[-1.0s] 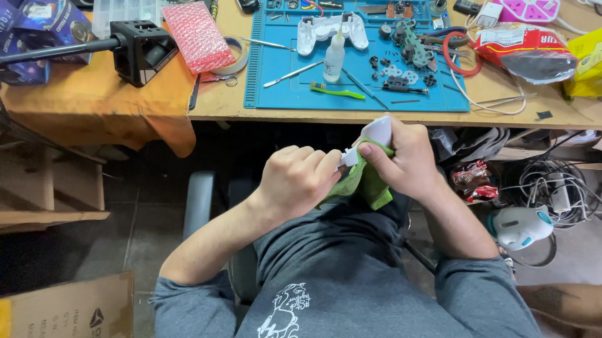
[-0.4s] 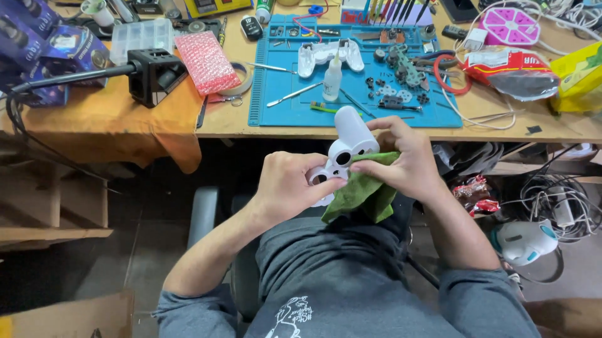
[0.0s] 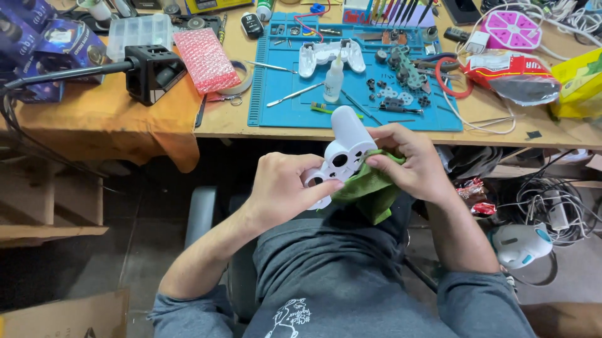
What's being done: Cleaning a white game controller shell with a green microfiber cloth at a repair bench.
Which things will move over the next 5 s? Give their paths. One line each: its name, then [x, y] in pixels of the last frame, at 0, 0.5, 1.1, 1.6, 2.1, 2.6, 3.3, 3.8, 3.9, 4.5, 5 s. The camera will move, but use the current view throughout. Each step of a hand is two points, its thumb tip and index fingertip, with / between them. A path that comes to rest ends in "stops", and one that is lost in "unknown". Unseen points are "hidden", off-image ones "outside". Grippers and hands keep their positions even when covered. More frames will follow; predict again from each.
white controller front shell: [340, 161] [343, 168] [344, 162] [346, 162] [342, 165] [347, 155] [348, 147] [349, 149] [348, 149] [348, 153] [349, 155]
left hand: [336, 181]/[326, 169] [346, 184]/[334, 172] [329, 153]/[331, 186] [325, 167]/[329, 201] [317, 149]/[320, 191] [346, 182]/[341, 172] [343, 188]/[342, 163] [347, 191]/[345, 172] [344, 190]/[344, 172] [344, 192]/[343, 177] [347, 194]/[347, 174]
right hand: [362, 160]/[363, 136] [366, 147]/[370, 137] [337, 179]/[359, 108] [335, 178]/[366, 122] [356, 169]/[352, 143] [367, 158]/[363, 154] [335, 160]/[365, 107] [340, 163]/[367, 110] [340, 162]/[367, 110] [348, 165]/[366, 114] [340, 170]/[365, 113]

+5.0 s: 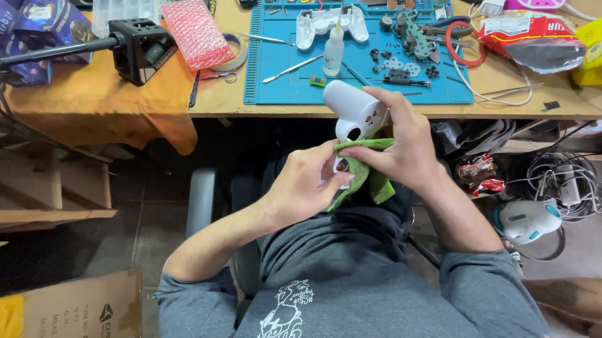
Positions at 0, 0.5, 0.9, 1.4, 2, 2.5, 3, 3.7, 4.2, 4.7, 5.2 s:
white controller front shell: [351, 132] [355, 142] [351, 146] [356, 144] [359, 145] [344, 152] [324, 127] [305, 95] [334, 138] [335, 107] [292, 93]
green microfiber cloth: [367, 173] [393, 165] [386, 165] [386, 177] [396, 168] [385, 170] [389, 163] [326, 158] stops
left hand: [349, 174]/[348, 153] [340, 175]/[342, 159] [340, 177]/[341, 171] [344, 171]/[355, 150] [344, 165]/[359, 149] [357, 180]/[352, 166] [334, 149]/[338, 142] [292, 99]/[335, 106] [325, 130]/[348, 144] [315, 93]/[325, 104] [273, 77]/[277, 82]
right hand: [341, 149]/[368, 87] [376, 132]/[375, 97] [364, 141]/[374, 103] [365, 182]/[382, 65] [369, 161]/[378, 82] [356, 149]/[363, 100] [419, 115]/[382, 99] [350, 163]/[351, 146] [361, 149]/[359, 92] [357, 133]/[364, 86] [389, 84]/[394, 55]

